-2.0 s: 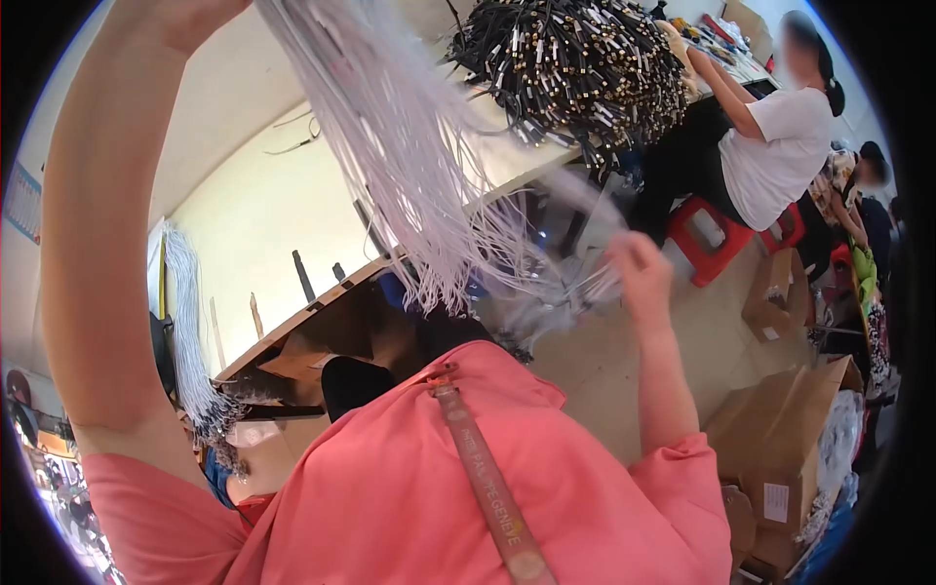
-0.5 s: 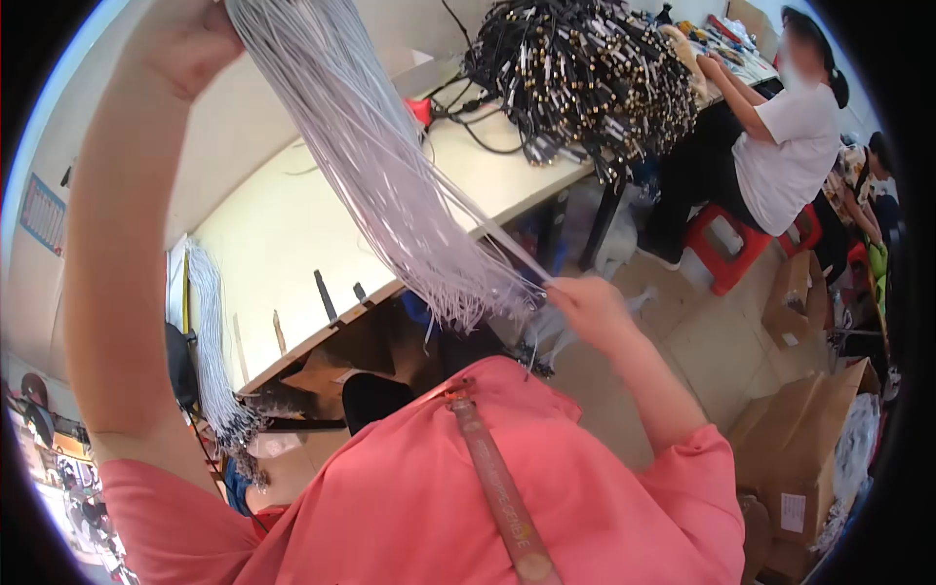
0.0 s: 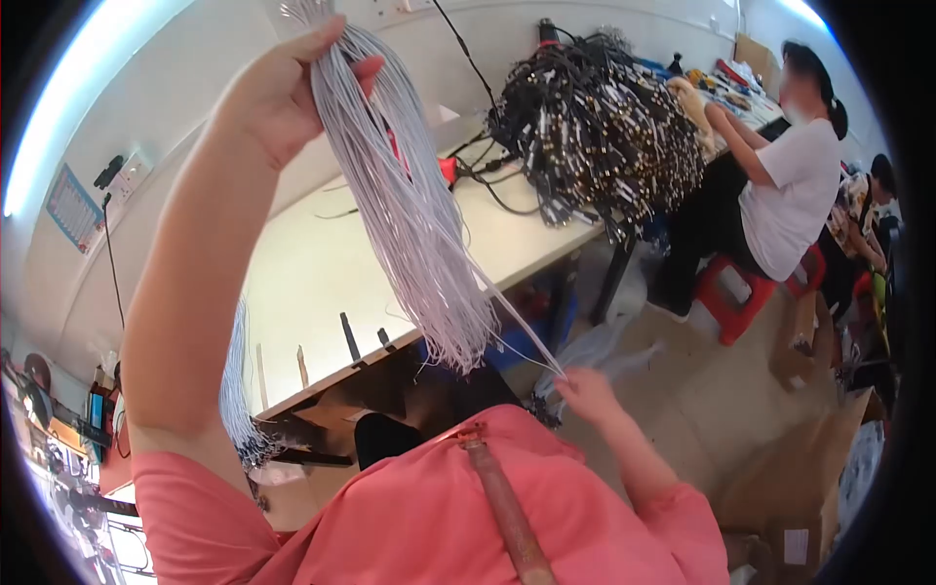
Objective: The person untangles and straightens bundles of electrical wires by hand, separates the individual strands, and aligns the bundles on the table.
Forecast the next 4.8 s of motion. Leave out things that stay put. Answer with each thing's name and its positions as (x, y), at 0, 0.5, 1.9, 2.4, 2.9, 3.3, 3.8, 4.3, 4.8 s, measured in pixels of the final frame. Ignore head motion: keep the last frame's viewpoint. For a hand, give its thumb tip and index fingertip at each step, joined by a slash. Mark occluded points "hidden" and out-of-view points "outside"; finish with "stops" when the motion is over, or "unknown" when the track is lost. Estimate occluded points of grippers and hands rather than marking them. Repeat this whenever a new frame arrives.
bundle of white wires: (402, 190) (402, 192) (387, 222) (388, 221) (397, 222) (432, 208) (400, 235) (350, 239) (343, 229)
left hand: (335, 18)/(347, 36) (379, 29)/(409, 44) (277, 11)/(311, 14) outside (256, 4)/(279, 9) outside outside outside (170, 5)/outside
right hand: (560, 388)/(562, 382) (499, 263)/(508, 198) (539, 282)/(536, 275) (460, 359)/(462, 301) (537, 301)/(536, 288) (557, 298)/(562, 288) (480, 392)/(482, 377) (450, 368)/(452, 350) (506, 305)/(506, 304)

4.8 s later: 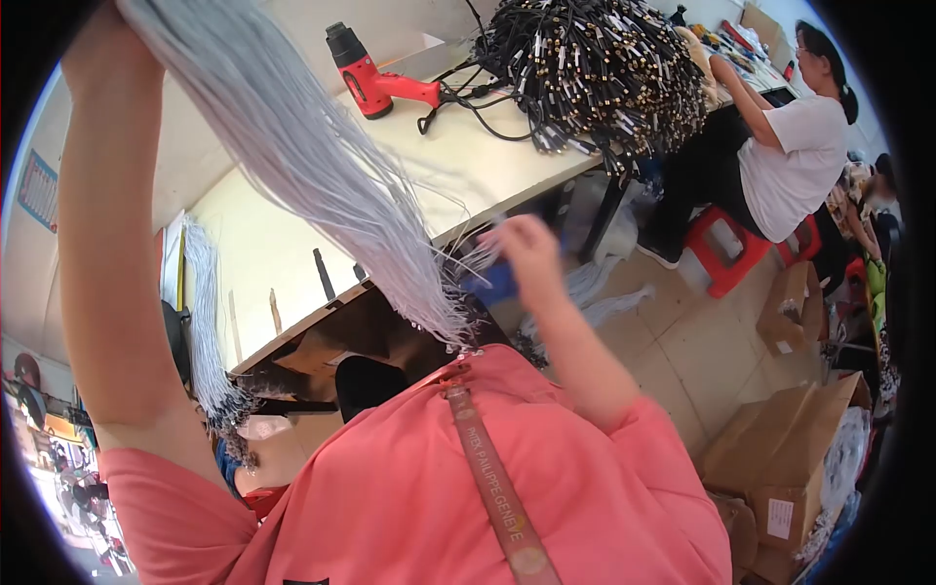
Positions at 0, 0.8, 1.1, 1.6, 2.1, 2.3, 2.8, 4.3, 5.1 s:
bundle of white wires: (300, 139) (293, 159) (296, 161) (302, 160) (309, 154) (297, 154) (271, 111) (343, 162) (330, 163)
right hand: (496, 234)/(495, 233) (501, 319)/(501, 301) (465, 303)/(467, 287) (499, 293)/(499, 293) (515, 315)/(527, 312) (518, 341)/(518, 318) (437, 316)/(427, 299) (428, 218)/(433, 233) (447, 306)/(444, 288)

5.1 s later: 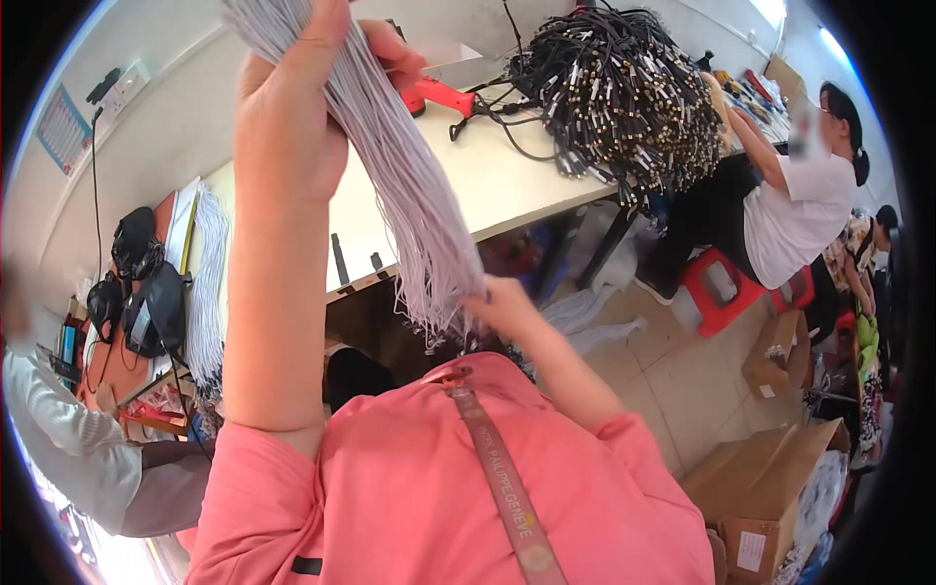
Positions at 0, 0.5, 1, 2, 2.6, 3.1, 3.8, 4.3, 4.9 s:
bundle of white wires: (388, 146) (390, 158) (378, 154) (370, 141) (359, 144) (332, 147) (356, 127) (340, 168) (331, 210)
left hand: outside outside/(352, 4) (335, 13)/(340, 30) (259, 54)/(276, 44) (254, 58)/(270, 48) (228, 12)/outside (306, 17)/(352, 4) (262, 69)/(282, 59) (267, 140)/(270, 159)
right hand: (460, 305)/(458, 289) (519, 271)/(515, 254) (538, 270)/(534, 268) (542, 270)/(546, 261) (501, 327)/(501, 302) (445, 323)/(440, 312) (417, 283)/(411, 254) (430, 326)/(421, 301) (345, 230)/(351, 218)

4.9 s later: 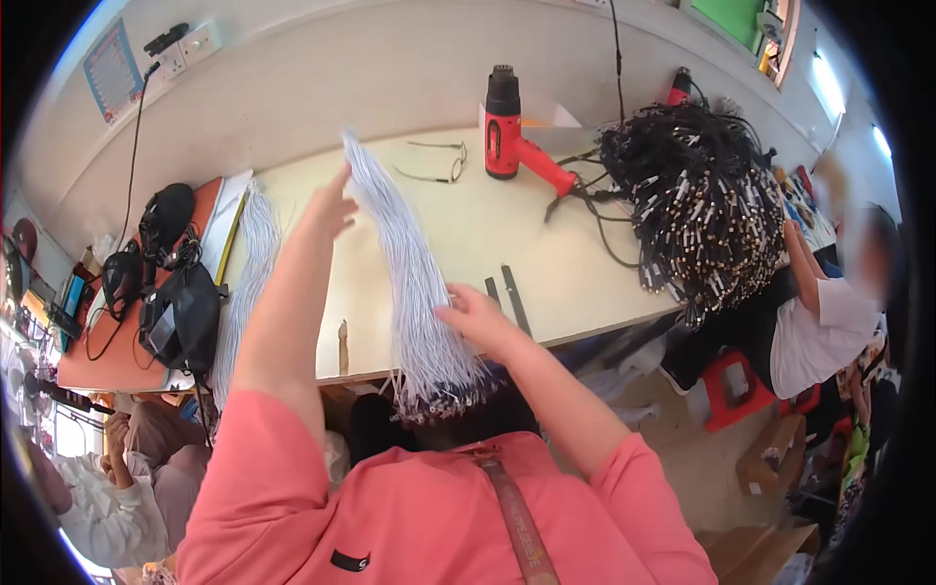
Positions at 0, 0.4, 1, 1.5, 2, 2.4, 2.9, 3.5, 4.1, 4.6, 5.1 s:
bundle of white wires: (412, 275) (411, 296) (411, 296) (411, 296) (397, 297) (400, 294) (400, 302) (395, 301) (403, 305) stops
left hand: (349, 167)/(344, 185) (346, 285)/(346, 274) (365, 374)/(377, 381) (416, 376)/(424, 379) (397, 401)/(406, 392) (388, 383)/(400, 392) (402, 402)/(411, 378) (389, 383)/(402, 386) (394, 387)/(405, 388) (413, 395)/(421, 383) (396, 397)/(410, 385)
right hand: (434, 312)/(436, 293) (458, 329)/(459, 303) (453, 408)/(449, 381) (494, 369)/(498, 356) (464, 393)/(462, 383) (450, 379)/(446, 383) (446, 386)/(443, 386) (414, 419)/(410, 412) (463, 377)/(464, 369) (451, 389)/(452, 392) (470, 379)/(461, 384)

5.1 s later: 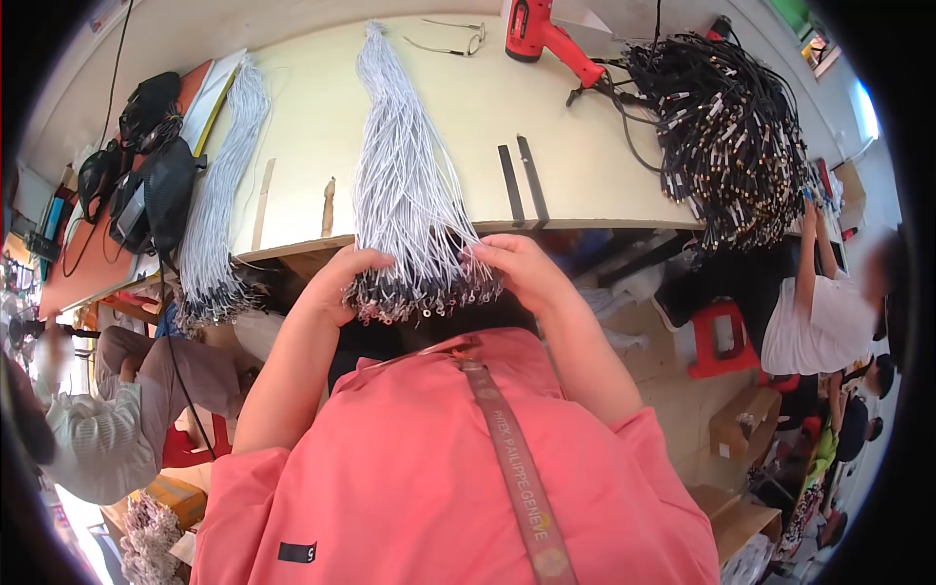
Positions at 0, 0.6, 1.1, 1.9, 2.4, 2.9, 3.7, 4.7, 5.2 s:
left hand: (386, 259)/(403, 250) (377, 252)/(393, 245) (372, 250)/(388, 249) (371, 253)/(386, 252) (377, 246)/(392, 249) (388, 256)/(393, 251) (371, 257)/(380, 249) (393, 255)/(388, 237) (376, 262)/(383, 258)
right hand: (475, 248)/(463, 255) (433, 261)/(422, 258) (454, 266)/(433, 255) (441, 268)/(429, 266) (437, 266)/(425, 260) (403, 276)/(391, 257) (430, 267)/(411, 254) (409, 256)/(399, 251) (420, 265)/(410, 249)

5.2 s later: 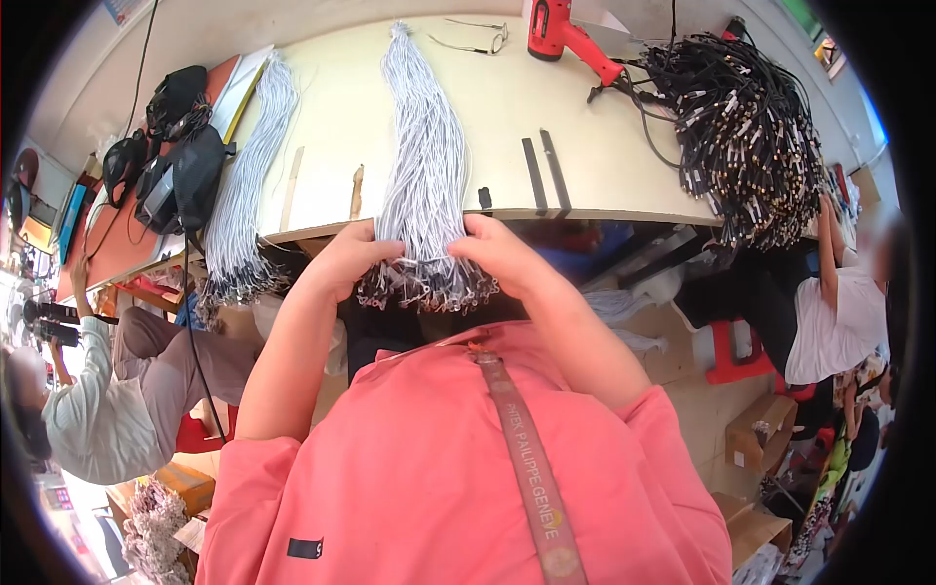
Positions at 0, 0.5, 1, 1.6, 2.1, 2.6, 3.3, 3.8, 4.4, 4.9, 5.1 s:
thin-framed eyeglasses: (481, 38) (481, 38) (481, 38) (481, 38) (481, 38) (481, 38) (481, 38) (481, 38) (479, 28) (504, 41) (546, 82)
left hand: (403, 243)/(409, 241) (409, 238)/(414, 235) (414, 249)/(423, 234) (417, 257)/(427, 234) (406, 256)/(426, 234) (396, 255)/(417, 236) (401, 254)/(406, 245) (371, 211)/(366, 214) (387, 171)/(365, 146) (380, 168)/(361, 151) (364, 162)/(352, 148)
right hand: (446, 247)/(436, 233) (460, 250)/(443, 232) (471, 258)/(444, 227) (445, 260)/(447, 228) (430, 247)/(457, 229) (453, 245)/(457, 228) (442, 251)/(456, 227) (523, 181)/(521, 182) (465, 57)/(462, 43) (508, 61)/(508, 61) (571, 76)/(571, 72)

